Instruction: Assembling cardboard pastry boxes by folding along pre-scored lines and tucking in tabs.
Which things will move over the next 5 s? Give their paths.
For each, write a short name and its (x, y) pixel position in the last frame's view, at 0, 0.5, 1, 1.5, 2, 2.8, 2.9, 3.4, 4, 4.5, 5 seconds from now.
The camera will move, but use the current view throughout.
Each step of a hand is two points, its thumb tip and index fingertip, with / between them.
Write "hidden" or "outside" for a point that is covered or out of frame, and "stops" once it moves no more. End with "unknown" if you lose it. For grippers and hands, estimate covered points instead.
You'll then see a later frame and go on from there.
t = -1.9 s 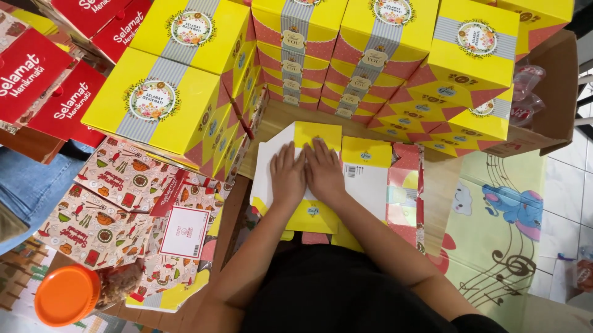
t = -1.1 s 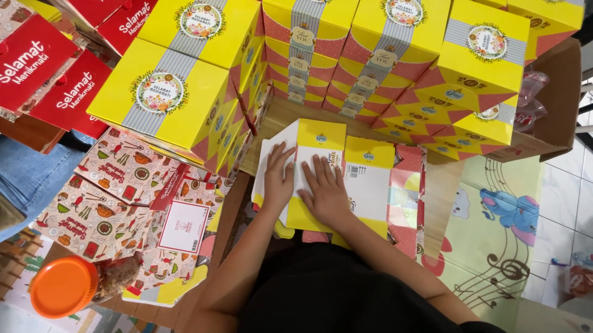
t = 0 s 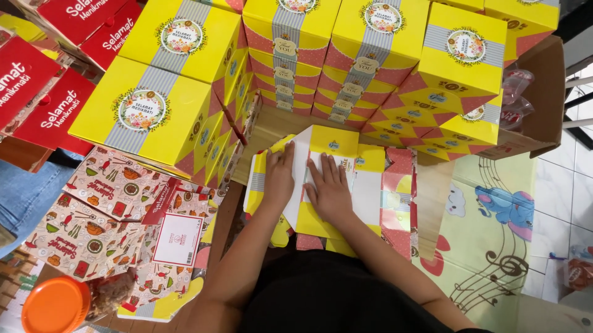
left hand: (287, 169)/(292, 144) (311, 156)/(299, 134) (305, 197)/(289, 174) (287, 176)/(285, 164) (290, 169)/(287, 152) (334, 187)/(335, 168) (333, 187)/(338, 165) (325, 170)/(329, 150) (325, 158)/(319, 138) (324, 167)/(318, 146) (324, 166)/(318, 146)
right hand: (306, 183)/(309, 161) (307, 183)/(310, 162) (307, 183)/(309, 162) (293, 188)/(301, 157) (350, 185)/(338, 162) (346, 188)/(348, 173) (344, 187)/(341, 170) (327, 190)/(327, 169) (331, 187)/(327, 170) stops

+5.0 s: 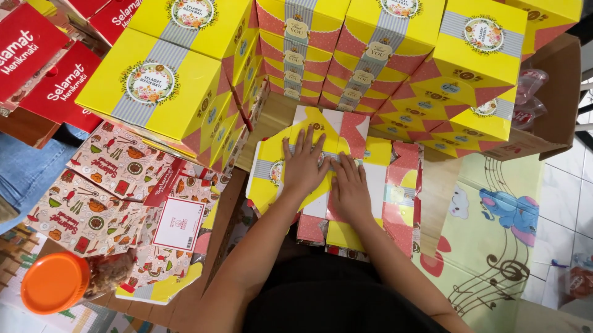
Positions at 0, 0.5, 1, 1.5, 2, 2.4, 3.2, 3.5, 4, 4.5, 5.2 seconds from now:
yellow and pink cardboard pastry box: (327, 165) (327, 163) (326, 163) (326, 163) (320, 167) (311, 167) (312, 170) (314, 170) (318, 171) stops
left hand: (328, 157)/(324, 136) (328, 157)/(323, 136) (329, 159)/(323, 137) (335, 186)/(317, 150) (269, 173)/(273, 148) (268, 193)/(261, 171) (285, 196)/(295, 181) (293, 174)/(289, 154) (292, 139)/(279, 121) (297, 161)/(290, 142) (297, 159)/(291, 140)
right hand: (334, 177)/(331, 161) (334, 177)/(331, 161) (334, 177)/(332, 160) (340, 180)/(336, 158) (345, 179)/(341, 162) (343, 178)/(340, 163) (345, 184)/(343, 170) (344, 184)/(345, 167) (344, 183)/(345, 167) (316, 242)/(312, 197) (310, 192)/(327, 157)

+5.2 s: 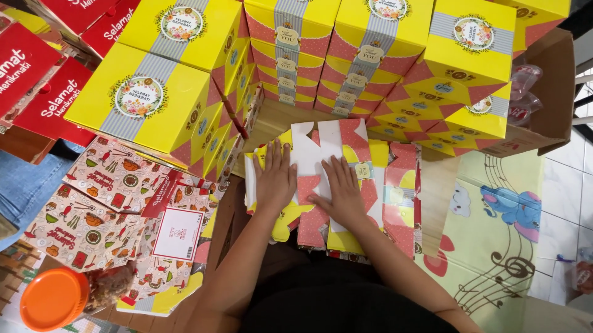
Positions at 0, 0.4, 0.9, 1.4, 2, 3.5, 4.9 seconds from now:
yellow and pink cardboard pastry box: (318, 176) (319, 177) (320, 176) (322, 175) (323, 175) (315, 154) (310, 155)
left hand: (294, 164)/(287, 145) (302, 149)/(292, 137) (308, 161)/(311, 151) (311, 160)/(315, 146) (251, 196)/(241, 183) (320, 189)/(342, 172) (358, 187)/(354, 161)
right hand: (307, 197)/(323, 162) (308, 196)/(322, 161) (306, 196)/(327, 158) (312, 188)/(321, 162) (393, 203)/(385, 189) (369, 201)/(382, 183) (368, 177)/(365, 159)

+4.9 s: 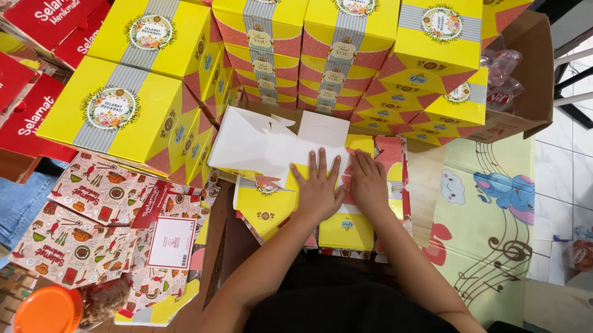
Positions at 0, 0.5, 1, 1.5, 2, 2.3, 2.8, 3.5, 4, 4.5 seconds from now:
left hand: (345, 184)/(339, 159) (333, 180)/(332, 155) (332, 181)/(322, 152) (333, 183)/(318, 148) (332, 177)/(312, 148) (325, 177)/(318, 152) (310, 189)/(321, 178) (268, 190)/(285, 169) (283, 184)/(289, 183) (296, 173)/(314, 169)
right hand: (354, 173)/(350, 156) (340, 157)/(346, 137) (334, 160)/(329, 151) (324, 157)/(315, 146) (327, 148)/(305, 134) (374, 186)/(385, 151) (343, 193)/(341, 193) (337, 183)/(329, 174) (329, 185)/(333, 187) (326, 185)/(330, 187)

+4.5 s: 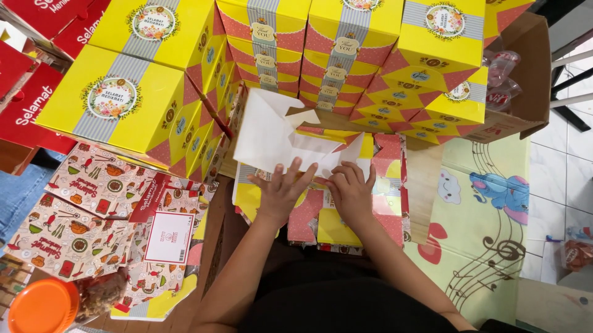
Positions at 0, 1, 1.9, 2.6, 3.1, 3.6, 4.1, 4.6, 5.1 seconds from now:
yellow and pink cardboard pastry box: (298, 146) (296, 153) (300, 153) (299, 158) (307, 157) (332, 149) stops
left hand: (295, 169)/(314, 164) (315, 180)/(316, 177) (326, 202)/(314, 187) (289, 229)/(299, 221) (279, 211)/(285, 208) (298, 176)/(303, 171) (307, 174)/(311, 164) (278, 182)/(290, 180) (271, 198)/(279, 201)
right hand: (326, 181)/(329, 183) (321, 183)/(320, 183) (333, 204)/(330, 202) (354, 188)/(342, 182) (326, 200)/(324, 199) (330, 181)/(331, 181) (320, 179)/(321, 175) (324, 172)/(323, 172) (323, 172)/(324, 171)

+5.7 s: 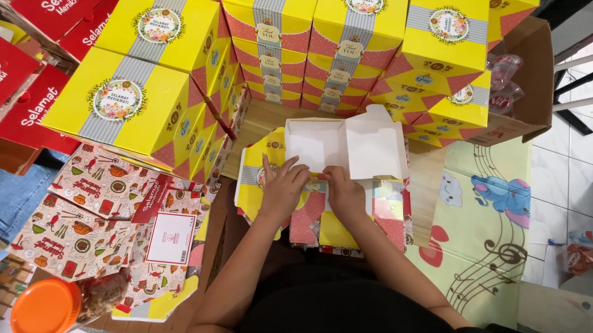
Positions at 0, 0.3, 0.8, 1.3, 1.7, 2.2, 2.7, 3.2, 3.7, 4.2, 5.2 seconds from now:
yellow and pink cardboard pastry box: (337, 150) (340, 152) (314, 179) (311, 156) (310, 153) (308, 151) (312, 171) (316, 166) (316, 163) stops
left hand: (305, 178)/(310, 176) (312, 177)/(318, 169) (285, 183)/(278, 160) (287, 168)/(283, 148) (275, 149)/(277, 137) (253, 119)/(255, 112) (271, 180)/(283, 159) (288, 176)/(286, 144) (278, 166)/(286, 139) (289, 171)/(289, 139) (287, 176)/(288, 147)
right hand: (328, 176)/(326, 175) (324, 178)/(323, 176) (329, 211)/(332, 212) (346, 169)/(346, 145) (340, 159)/(342, 138) (344, 133)/(354, 111) (356, 172)/(348, 153) (343, 171)/(342, 151) (346, 163)/(342, 142) (337, 173)/(341, 147) (341, 170)/(341, 149)

